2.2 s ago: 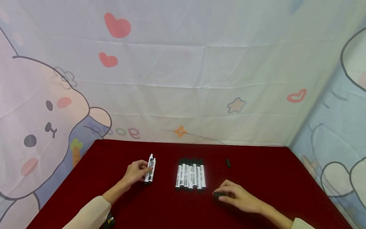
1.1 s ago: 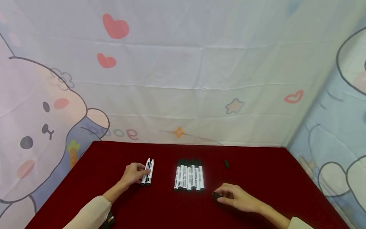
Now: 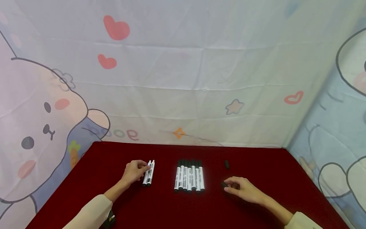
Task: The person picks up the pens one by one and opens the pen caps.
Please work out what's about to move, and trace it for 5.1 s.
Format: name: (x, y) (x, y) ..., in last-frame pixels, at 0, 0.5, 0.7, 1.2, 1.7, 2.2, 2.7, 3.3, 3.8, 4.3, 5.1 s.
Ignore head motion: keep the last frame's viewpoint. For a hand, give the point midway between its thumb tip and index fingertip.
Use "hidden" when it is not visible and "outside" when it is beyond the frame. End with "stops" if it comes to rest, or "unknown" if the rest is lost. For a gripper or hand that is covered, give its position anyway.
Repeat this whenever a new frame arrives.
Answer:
black pen cap: (224, 186) (231, 171) (234, 168) (234, 162) (234, 162) (231, 163) stops
white marker pen: (177, 178) (177, 178) (177, 178) (177, 178) (177, 178) (178, 178) (177, 179) (173, 183) (171, 183) (172, 176) (189, 187)
black pen cap: (179, 163) (179, 163) (179, 163) (179, 163) (179, 163) (179, 164) (178, 165) (178, 169) (178, 168) (181, 163) (203, 183)
left hand: (150, 163) (159, 162) (163, 166) (174, 174) (176, 175) (177, 176) (176, 176) (172, 181) (170, 181) (170, 174) (181, 184)
right hand: (221, 181) (227, 169) (230, 166) (229, 160) (229, 160) (227, 160) (229, 161) (227, 166) (223, 171) (219, 174) (205, 178)

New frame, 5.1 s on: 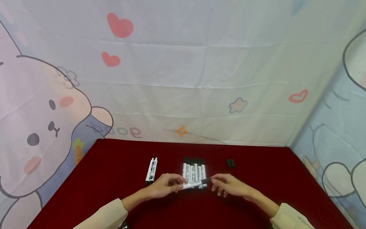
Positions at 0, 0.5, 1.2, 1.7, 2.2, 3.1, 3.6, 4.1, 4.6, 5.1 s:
white marker pen: (192, 185) (195, 189) (191, 188) (191, 187) (193, 188) (193, 187) (194, 188) (193, 190) (195, 192) (177, 183)
black pen cap: (205, 181) (210, 188) (206, 189) (206, 188) (208, 188) (207, 189) (209, 189) (208, 190) (218, 189) (229, 188)
left hand: (183, 181) (187, 183) (194, 184) (194, 184) (195, 184) (195, 184) (195, 186) (194, 187) (196, 189) (179, 180)
right hand: (208, 176) (205, 183) (203, 187) (202, 186) (204, 186) (204, 188) (205, 187) (204, 189) (209, 194) (222, 188)

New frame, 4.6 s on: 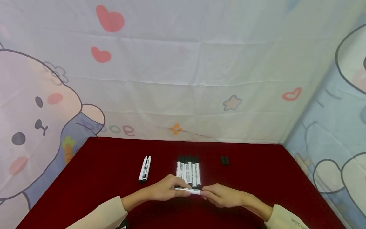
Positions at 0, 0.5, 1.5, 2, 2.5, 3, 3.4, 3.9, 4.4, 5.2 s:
white marker pen: (189, 190) (171, 183) (173, 186) (169, 180) (167, 174) (169, 170) (171, 172) (173, 172) (169, 171) (142, 167)
black pen cap: (212, 187) (222, 186) (213, 190) (218, 187) (219, 186) (221, 185) (223, 182) stops
left hand: (190, 188) (172, 179) (176, 178) (172, 172) (169, 167) (170, 163) (173, 165) (175, 165) (169, 164) (145, 160)
right hand: (202, 192) (216, 186) (208, 188) (212, 185) (215, 184) (217, 184) stops

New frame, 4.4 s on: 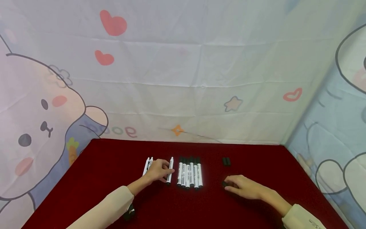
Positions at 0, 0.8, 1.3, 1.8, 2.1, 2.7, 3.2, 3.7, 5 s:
white marker pen: (170, 170) (144, 167) (142, 169) (141, 171) stops
black pen cap: (225, 184) (226, 184) (227, 183) (232, 176) (235, 173) (238, 162) (236, 160) (233, 160) (232, 162)
white marker pen: (180, 174) (180, 174) (180, 174) (180, 174) (180, 174) (180, 174) (180, 174) (180, 174) (173, 180)
left hand: (171, 165) (147, 161) (144, 164) (144, 164) (144, 164) (157, 163) (172, 169) (179, 171) (173, 177)
right hand: (221, 183) (221, 183) (223, 182) (227, 177) (230, 173) (233, 161) (232, 158) (230, 157) (231, 163)

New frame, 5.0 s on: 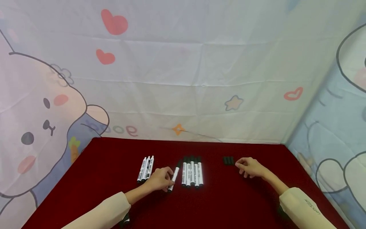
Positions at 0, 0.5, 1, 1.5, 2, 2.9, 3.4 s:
white marker pen: (174, 179) (172, 182) (172, 176) (182, 182) (186, 188) (189, 184) hidden
black pen cap: (179, 164) (179, 167) (182, 162) (196, 173) (201, 183) (203, 185) hidden
left hand: (173, 176) (170, 180) (171, 174) (177, 180) (181, 184) (189, 180) unknown
right hand: (231, 162) (222, 167) (214, 171) (205, 171) (198, 179) (199, 183) unknown

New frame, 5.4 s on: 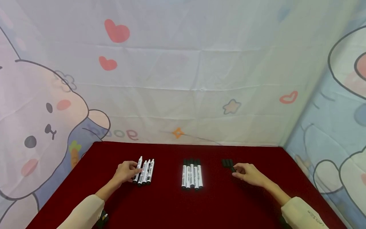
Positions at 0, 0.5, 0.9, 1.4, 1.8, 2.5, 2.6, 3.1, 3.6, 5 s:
black pen cap: (233, 170) (238, 163) (236, 162) stops
white marker pen: (184, 177) (184, 177) (184, 177) (184, 177) (184, 177) (184, 177) (184, 177) (177, 178) (178, 176) (162, 169)
black pen cap: (185, 162) (185, 162) (185, 162) (185, 162) (185, 162) (185, 162) (185, 162) (183, 165) (191, 167) (230, 176)
left hand: (141, 164) (142, 166) (142, 166) (160, 161) (179, 172) (183, 171) (183, 171) (177, 175) (178, 173) (164, 167)
right hand: (228, 169) (233, 162) (232, 160) (232, 158) (230, 158) (229, 160) (227, 161) (221, 168) (209, 170) (223, 173)

